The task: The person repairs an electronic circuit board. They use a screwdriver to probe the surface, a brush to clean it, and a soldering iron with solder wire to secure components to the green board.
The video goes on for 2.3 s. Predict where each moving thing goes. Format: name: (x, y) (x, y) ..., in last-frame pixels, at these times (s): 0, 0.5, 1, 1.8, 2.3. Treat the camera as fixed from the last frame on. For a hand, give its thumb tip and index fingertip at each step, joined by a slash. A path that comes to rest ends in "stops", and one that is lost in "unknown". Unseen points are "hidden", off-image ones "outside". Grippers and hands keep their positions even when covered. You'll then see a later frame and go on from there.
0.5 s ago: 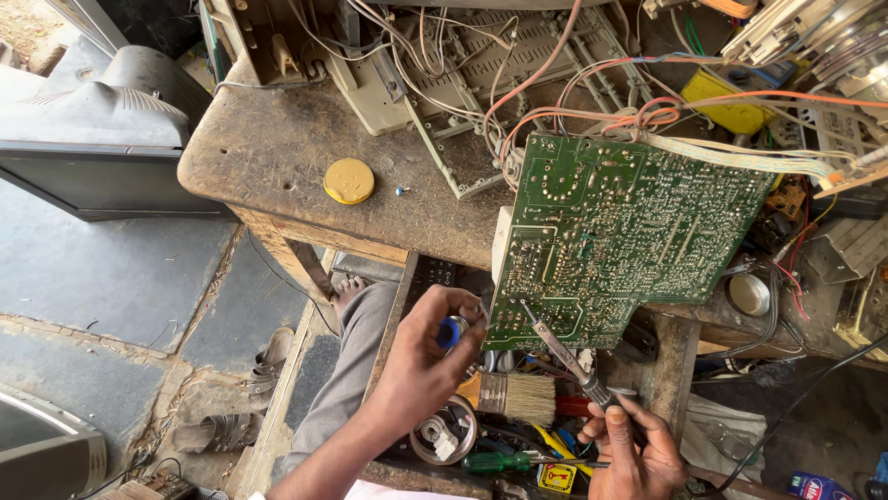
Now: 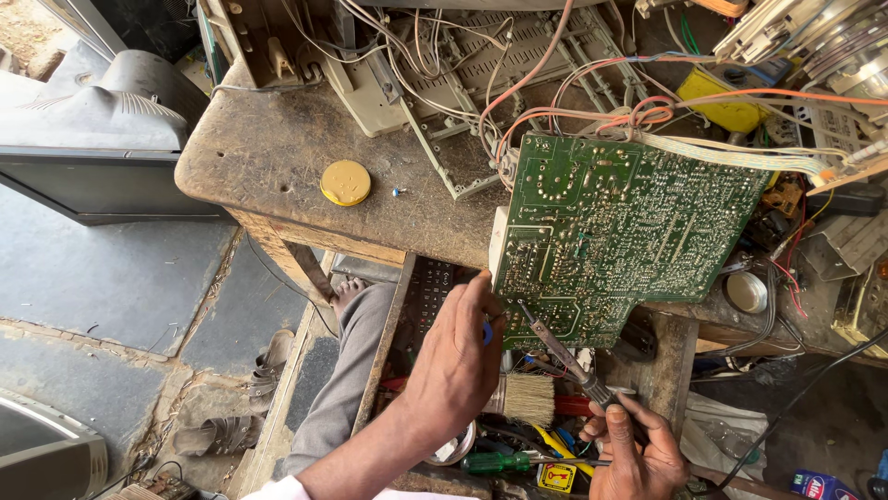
soldering iron: (588, 382) (589, 382) (589, 382) (587, 381) (837, 399)
small blue solder wire spool: (484, 331) (498, 326) (503, 325) (425, 344) (409, 364)
left hand: (500, 323)/(488, 272) (505, 322)/(490, 261) (508, 322)/(494, 263) (446, 337)/(422, 301) (425, 364)/(402, 313)
right hand: (614, 408)/(618, 398) (615, 408)/(618, 398) (614, 407)/(618, 399) (624, 410)/(623, 399) (861, 429)/(865, 430)

